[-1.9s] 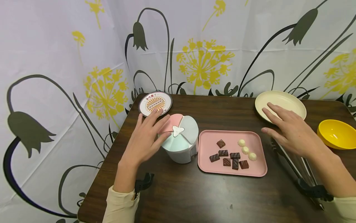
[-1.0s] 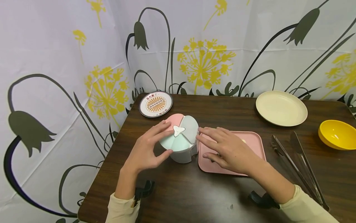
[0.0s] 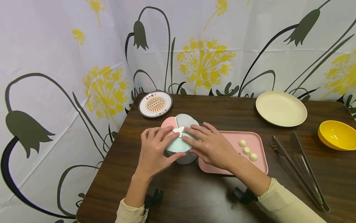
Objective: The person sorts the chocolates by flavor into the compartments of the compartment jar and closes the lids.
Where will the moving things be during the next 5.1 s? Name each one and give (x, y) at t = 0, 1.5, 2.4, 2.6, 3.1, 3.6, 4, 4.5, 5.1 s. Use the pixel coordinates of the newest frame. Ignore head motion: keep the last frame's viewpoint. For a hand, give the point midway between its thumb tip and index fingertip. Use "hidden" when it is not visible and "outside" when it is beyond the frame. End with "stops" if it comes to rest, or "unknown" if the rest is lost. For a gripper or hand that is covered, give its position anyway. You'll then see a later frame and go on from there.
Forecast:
right hand: (180, 144) (185, 139) (186, 138) (186, 138) (183, 135) (183, 130) (183, 126) (182, 119) (183, 118)

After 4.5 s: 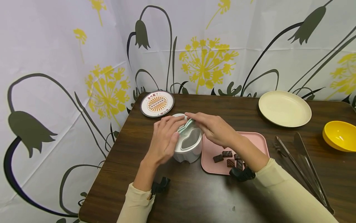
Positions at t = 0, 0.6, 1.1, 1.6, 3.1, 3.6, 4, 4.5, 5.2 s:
metal tongs: (304, 166) (304, 166) (304, 166) hidden (304, 163) (306, 162) (306, 158) (293, 166) (287, 168)
left hand: (176, 127) (174, 126) (174, 126) (173, 126) (177, 132) (175, 130) (175, 130) (178, 131) (182, 137)
right hand: (184, 119) (185, 118) (202, 125) (268, 136) (295, 156) (299, 156) (296, 154) (278, 162) (271, 165)

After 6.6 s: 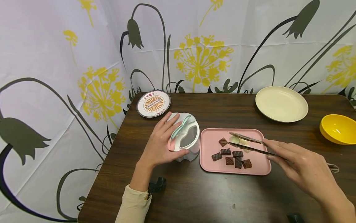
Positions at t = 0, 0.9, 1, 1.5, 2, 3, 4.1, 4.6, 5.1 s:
metal tongs: (270, 151) (225, 139) (225, 139) (224, 138) (225, 136) (223, 138) (251, 137) (279, 151) (271, 151)
round white chocolate: (234, 140) (192, 135) (192, 135) (191, 134) (191, 134) hidden hidden hidden hidden
right hand: (257, 149) (212, 138) (211, 137) (212, 138) (211, 136) (208, 137) (242, 137) (269, 150) (261, 149)

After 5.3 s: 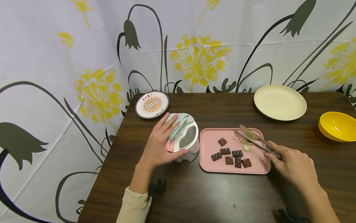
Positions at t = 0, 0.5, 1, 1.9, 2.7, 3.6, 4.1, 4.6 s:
metal tongs: (269, 149) (268, 149) (265, 141) (224, 141) (220, 143) (222, 144) (251, 143) (279, 155)
round white chocolate: (243, 140) (242, 139) (235, 130) (192, 133) (190, 134) hidden hidden hidden
right hand: (258, 147) (257, 147) (257, 142) (223, 145) (215, 146) (218, 147) (244, 147) (269, 154)

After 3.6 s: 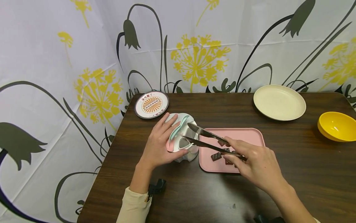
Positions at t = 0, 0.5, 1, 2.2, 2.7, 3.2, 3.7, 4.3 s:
metal tongs: (221, 144) (251, 143) (278, 155) (277, 161) (277, 158) (264, 150) (230, 149) (219, 149)
round white chocolate: (246, 149) (246, 149) (246, 149) (247, 150) (247, 144) (233, 134) (199, 135) (187, 135)
right hand: (218, 147) (244, 147) (268, 154) (265, 159) (266, 157) (259, 153) (226, 151) (211, 150)

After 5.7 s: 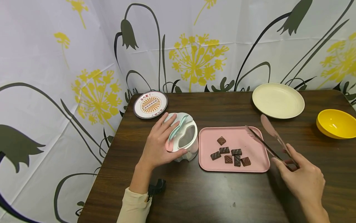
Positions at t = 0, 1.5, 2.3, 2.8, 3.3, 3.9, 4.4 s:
metal tongs: (281, 151) (303, 161) stops
right hand: (271, 151) (298, 161) (298, 160) (287, 148) (222, 145) (179, 133) (175, 129)

